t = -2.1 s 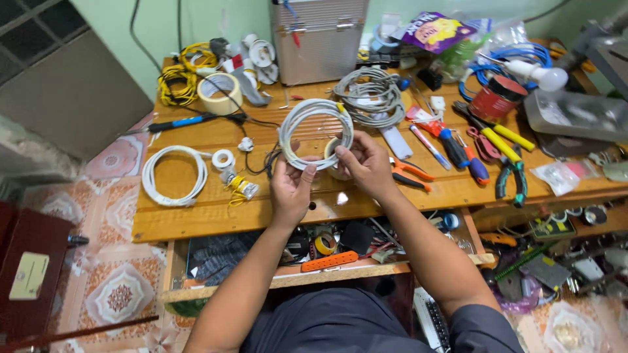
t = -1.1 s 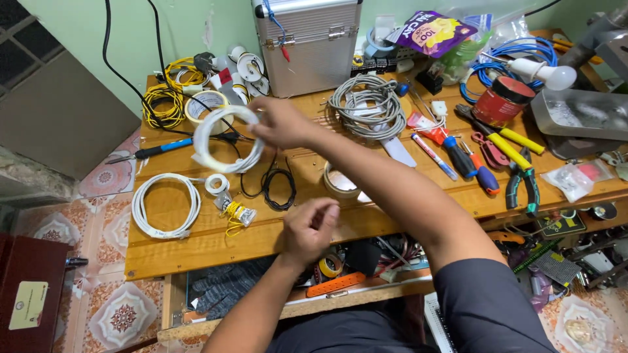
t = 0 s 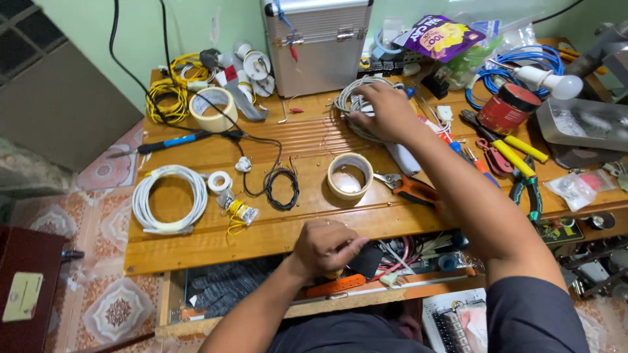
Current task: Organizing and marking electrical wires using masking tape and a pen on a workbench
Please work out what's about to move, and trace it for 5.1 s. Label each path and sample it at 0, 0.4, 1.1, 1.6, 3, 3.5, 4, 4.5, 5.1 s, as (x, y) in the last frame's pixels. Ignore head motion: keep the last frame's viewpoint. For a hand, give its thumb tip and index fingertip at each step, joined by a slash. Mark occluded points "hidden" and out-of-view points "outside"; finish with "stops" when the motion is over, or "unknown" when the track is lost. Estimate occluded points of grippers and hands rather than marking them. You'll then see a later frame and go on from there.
long thick grey cable: (365, 104) (372, 100) (387, 179) (345, 178) (350, 191) (348, 195) (350, 184) stops
left hand: (365, 241)/(357, 246) (355, 228)/(347, 236) (315, 205)/(316, 179) (311, 197)/(312, 179) (328, 212)/(319, 184) (337, 214)/(326, 181) (308, 191)/(300, 175) (295, 189)/(299, 176) (295, 189)/(297, 177)
right hand: (351, 116)/(352, 96) (372, 95)/(378, 103) (449, 141)/(416, 173) (395, 150)/(361, 166) (385, 171)/(374, 181) (380, 171)/(371, 182) (373, 173)/(373, 182) (376, 168)/(375, 178) (373, 167)/(374, 178)

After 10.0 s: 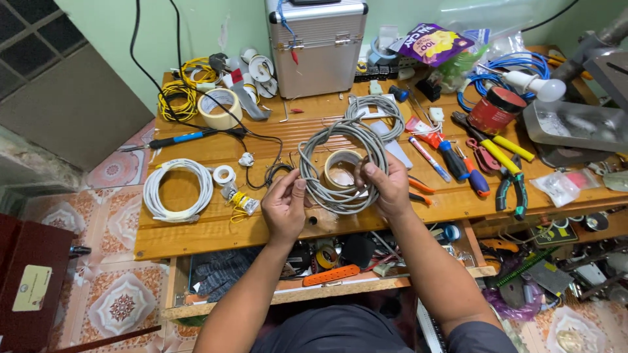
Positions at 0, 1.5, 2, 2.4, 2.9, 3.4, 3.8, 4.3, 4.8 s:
long thick grey cable: (342, 166) (329, 165) (314, 175) (316, 167) (372, 178) (360, 200) (360, 204) (343, 218) (312, 238)
left hand: (299, 180)/(297, 169) (311, 187)/(313, 180) (309, 184)/(311, 178) (260, 178)/(296, 165) (317, 189)/(307, 163) (329, 190)/(352, 187) (319, 206)/(313, 174) (318, 217)/(322, 209) (274, 229)/(285, 223)
right hand: (364, 166)/(366, 173) (360, 158)/(354, 166) (343, 174)/(335, 166) (340, 170)/(345, 154) (395, 169)/(399, 147) (398, 198)/(394, 187) (388, 203)/(387, 189) (347, 243)/(354, 217) (530, 197)/(513, 207)

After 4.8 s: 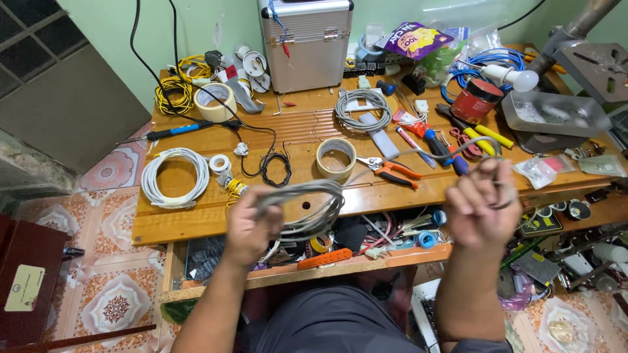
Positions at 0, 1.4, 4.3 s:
long thick grey cable: (304, 209) (289, 225) (419, 189)
left hand: (269, 201)/(279, 197) (222, 216)/(245, 222) (128, 218)/(108, 175)
right hand: (503, 165)/(487, 172) (344, 214)/(337, 199) (570, 248)/(516, 237)

